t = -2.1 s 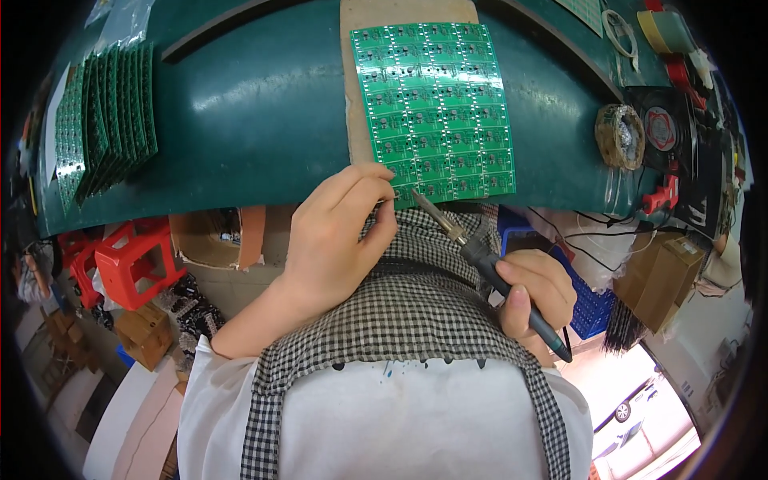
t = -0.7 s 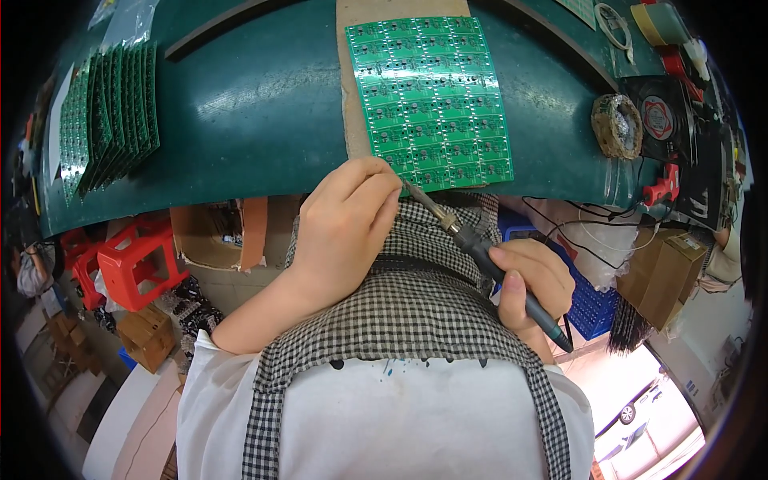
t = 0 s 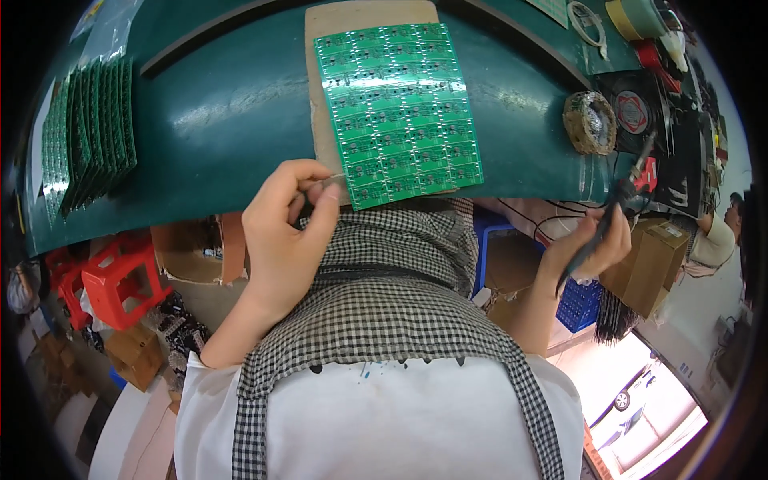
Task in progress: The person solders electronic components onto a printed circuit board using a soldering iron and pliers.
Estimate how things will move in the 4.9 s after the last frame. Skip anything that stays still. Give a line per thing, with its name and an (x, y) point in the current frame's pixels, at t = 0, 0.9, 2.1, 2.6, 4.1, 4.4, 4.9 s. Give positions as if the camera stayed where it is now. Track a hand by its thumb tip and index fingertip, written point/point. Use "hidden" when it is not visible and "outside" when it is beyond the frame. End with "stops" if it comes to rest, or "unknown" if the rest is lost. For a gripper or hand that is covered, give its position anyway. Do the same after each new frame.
green circuit board panel: (401, 114) (401, 114) (386, 111) (429, 116) (334, 220) (325, 217) (343, 201)
soldering iron: (612, 206) (463, 262) (586, 205) (548, 165) (533, 166) (528, 159) (517, 147)
left hand: (328, 190)/(322, 178) (357, 208)/(358, 198) (321, 165)/(320, 157) (342, 190)/(336, 177) (301, 175)/(287, 143) stops
right hand: (592, 210)/(611, 199) (485, 286)/(478, 265) (553, 217)/(575, 194) (491, 173)/(515, 160) (435, 195)/(482, 179) (430, 194)/(478, 174) (435, 181)/(475, 161)

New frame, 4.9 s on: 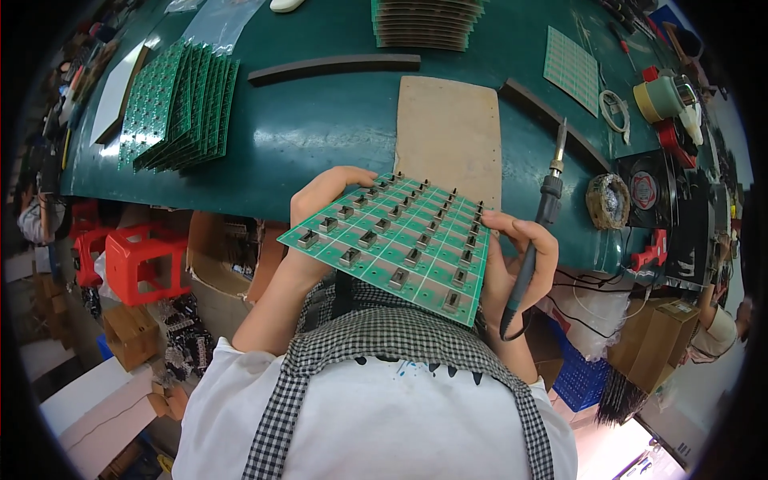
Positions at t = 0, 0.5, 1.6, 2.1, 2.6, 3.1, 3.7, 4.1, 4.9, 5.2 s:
green circuit board panel: (402, 240) (389, 240) (387, 232) (394, 223) (405, 231) (443, 239) (437, 233) (438, 248) (439, 247) (456, 214)
soldering iron: (545, 214) (540, 214) (532, 214) (532, 218) (538, 228) (565, 223) (555, 238) (570, 252) (563, 251) (549, 260)
left hand: (372, 208)/(367, 180) (371, 208)/(364, 179) (369, 209)/(361, 180) (359, 200)/(358, 182) (361, 213)/(358, 196) (389, 214)/(395, 188) (360, 221)/(384, 191) (362, 238)/(373, 218) (365, 235)/(366, 209) (395, 175)/(404, 147)
right hand: (480, 234)/(513, 221) (472, 236)/(506, 223) (467, 238)/(493, 223) (475, 234)/(503, 214) (483, 236)/(507, 223) (513, 229)/(521, 232) (511, 246)/(518, 245) (521, 257)/(527, 257) (516, 259)/(522, 257) (498, 273)/(522, 270)

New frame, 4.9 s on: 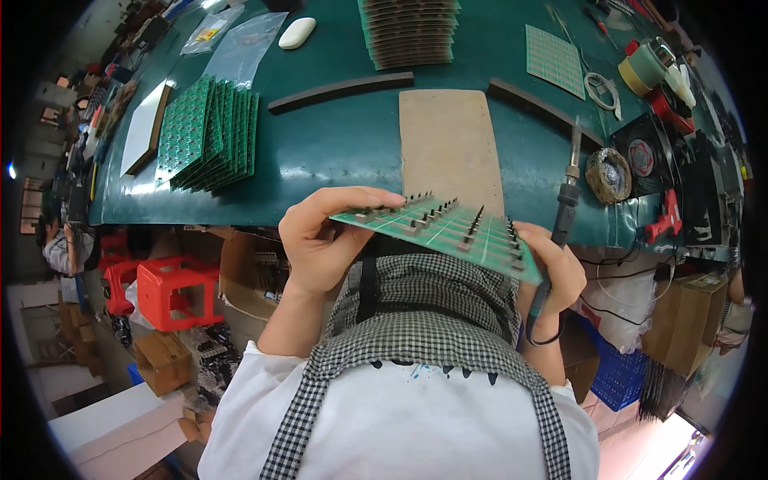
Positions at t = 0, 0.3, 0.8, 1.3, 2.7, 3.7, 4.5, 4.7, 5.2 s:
green circuit board panel: (446, 232) (460, 203) (455, 198) (451, 201) (448, 202) (453, 210) stops
soldering iron: (563, 220) (554, 235) (577, 211) (504, 194) (491, 209) (504, 170) (514, 166) stops
thin solder wire: hidden hidden (385, 213) (376, 214) (372, 217) (373, 225) stops
left hand: (377, 222)/(374, 195) (398, 171)/(404, 148) (427, 161)/(433, 157) (422, 160)/(428, 169) (427, 165)/(430, 173) (430, 173)/(436, 184) stops
right hand: (521, 236)/(523, 230) (509, 256)/(530, 247) (656, 283)/(599, 186) (514, 219)/(512, 192) (498, 233)/(488, 211) (529, 177)/(511, 160) (531, 158)/(519, 150) (529, 158)/(516, 149) (534, 168)/(519, 152)

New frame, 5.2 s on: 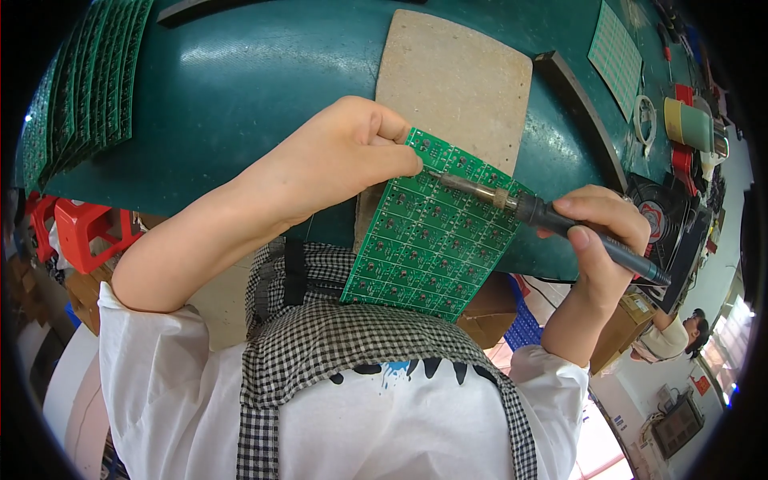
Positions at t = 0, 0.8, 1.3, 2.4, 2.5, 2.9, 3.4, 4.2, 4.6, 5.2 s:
green circuit board panel: (436, 229) (436, 228) (436, 228) (454, 273) (464, 303) (455, 311) (456, 339) (512, 155) (464, 157) (457, 182)
soldering iron: (544, 216) (512, 262) (485, 268) (621, 252) (589, 278) (575, 339) (557, 363) (630, 188) (591, 165) (504, 243)
thin solder wire: (310, 228) (309, 228) (309, 227) hidden hidden hidden hidden hidden (325, 146) (303, 177)
left hand: (416, 167)/(421, 177) (415, 164)/(420, 177) (415, 166)/(425, 173) (394, 243)/(415, 228) (363, 295)/(396, 273) (358, 309)/(390, 304) (358, 312)/(373, 301) (481, 46)/(460, 60) (415, 66)/(411, 78) (398, 116)/(407, 122)
right hand: (568, 235)/(560, 200) (516, 297)/(526, 270) (486, 295)/(486, 284) (584, 279)/(606, 250) (513, 325)/(559, 307) (505, 364)/(519, 364) (490, 395)/(501, 388) (599, 139)/(632, 108) (567, 147)/(583, 115) (496, 294)/(520, 247)

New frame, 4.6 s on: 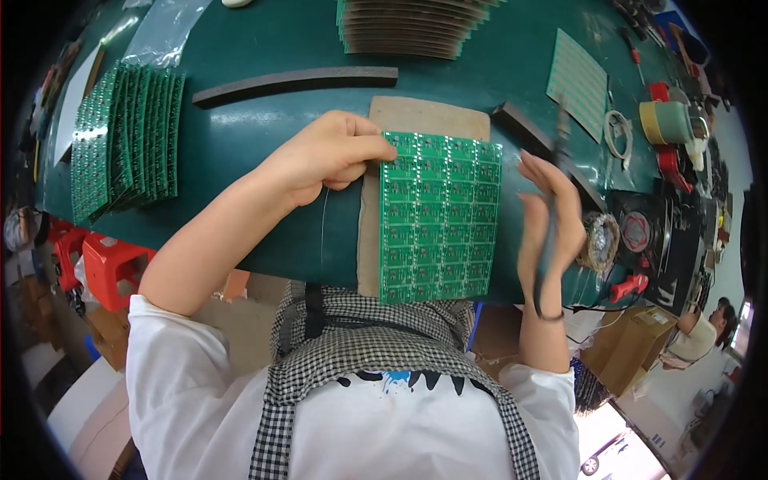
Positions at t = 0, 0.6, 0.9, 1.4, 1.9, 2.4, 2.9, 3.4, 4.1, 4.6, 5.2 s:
green circuit board panel: (438, 218) (437, 250) (439, 248) (441, 249) (441, 250) (441, 251) (441, 252) (440, 251) (460, 306) (480, 311) (449, 319)
soldering iron: (552, 204) (462, 286) (452, 284) (442, 284) (438, 286) (440, 287) (439, 284) (445, 279) (580, 321) (573, 373) (566, 412)
thin solder wire: (324, 218) (306, 244) (308, 240) (310, 243) (310, 244) (309, 245) (309, 245) (310, 243) hidden hidden hidden
left hand: (389, 146)/(388, 156) (376, 192)/(386, 195) stops
right hand: (525, 192)/(540, 158) (457, 329)/(476, 288) (451, 318)/(466, 282) (439, 313)/(454, 282) (442, 309)/(451, 285) (444, 309)/(456, 287) (448, 307)/(456, 280) (455, 301)/(465, 274) (522, 334)/(573, 328) (532, 357)/(578, 355) (507, 391)/(545, 419)

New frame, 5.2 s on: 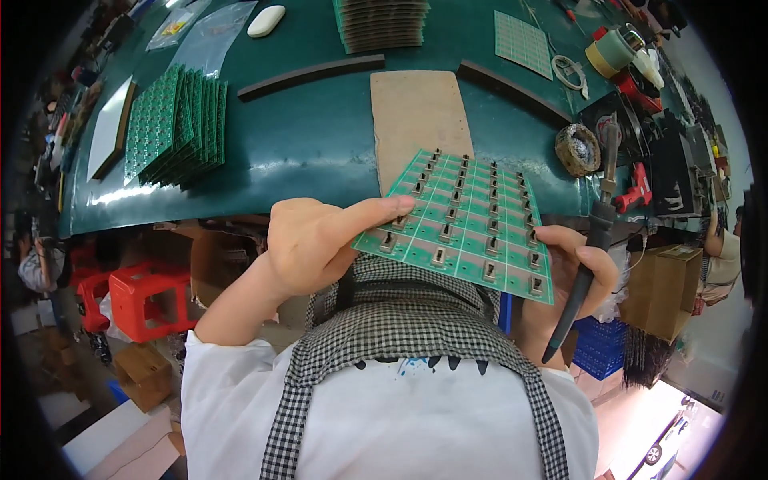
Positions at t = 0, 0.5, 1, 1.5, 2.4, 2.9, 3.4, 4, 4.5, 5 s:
green circuit board panel: (466, 220) (443, 224) (437, 220) (428, 212) (322, 173) (128, 121) (134, 111) stops
soldering iron: (598, 234) (583, 238) (568, 230) (548, 225) (576, 209) (533, 180) (554, 198) (495, 186) (522, 178) (493, 176)
left hand: (363, 226)/(395, 198) (351, 216)/(366, 195) (356, 210)/(357, 202) (343, 203)/(348, 192) (224, 175)/(216, 160) (112, 109)/(116, 109) (103, 117)/(112, 111) (437, 195)/(433, 183) (474, 312)/(483, 318) (378, 226)/(381, 163)
right hand: (536, 245)/(582, 245) (511, 253)/(557, 257) (500, 247)/(541, 246) (488, 238)/(520, 235) (519, 233)/(558, 215) (508, 201)/(520, 181) (509, 201)/(516, 183) (435, 225)/(457, 206) (489, 228)/(493, 214) (465, 217)/(477, 187)

